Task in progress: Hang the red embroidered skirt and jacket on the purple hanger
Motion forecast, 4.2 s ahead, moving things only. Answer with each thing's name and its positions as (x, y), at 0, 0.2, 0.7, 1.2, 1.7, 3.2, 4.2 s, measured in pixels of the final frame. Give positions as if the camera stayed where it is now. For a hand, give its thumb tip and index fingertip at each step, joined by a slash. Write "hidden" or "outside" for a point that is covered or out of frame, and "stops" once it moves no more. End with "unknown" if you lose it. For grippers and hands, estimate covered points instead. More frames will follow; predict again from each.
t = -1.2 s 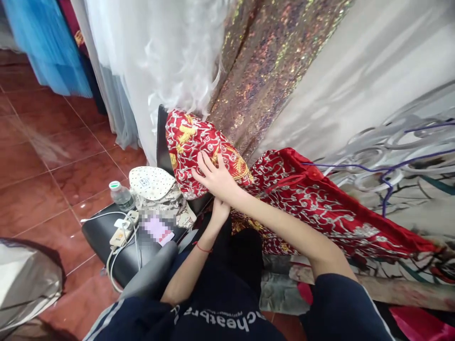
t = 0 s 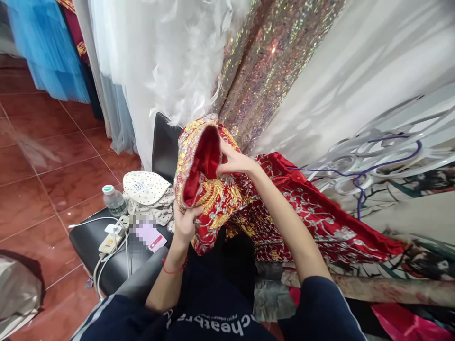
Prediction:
red and gold embroidered jacket: (212, 189) (204, 174) (205, 180) (209, 174) (219, 192) (247, 224) (285, 216)
left hand: (195, 200)/(194, 194) (178, 184)/(178, 184) (191, 188)/(190, 203) unknown
right hand: (204, 170)/(203, 131) (191, 189)/(199, 137) (203, 145)/(194, 140) (229, 141)/(219, 139) (240, 138)/(236, 137) (290, 168)/(286, 166) (362, 198)/(343, 186)

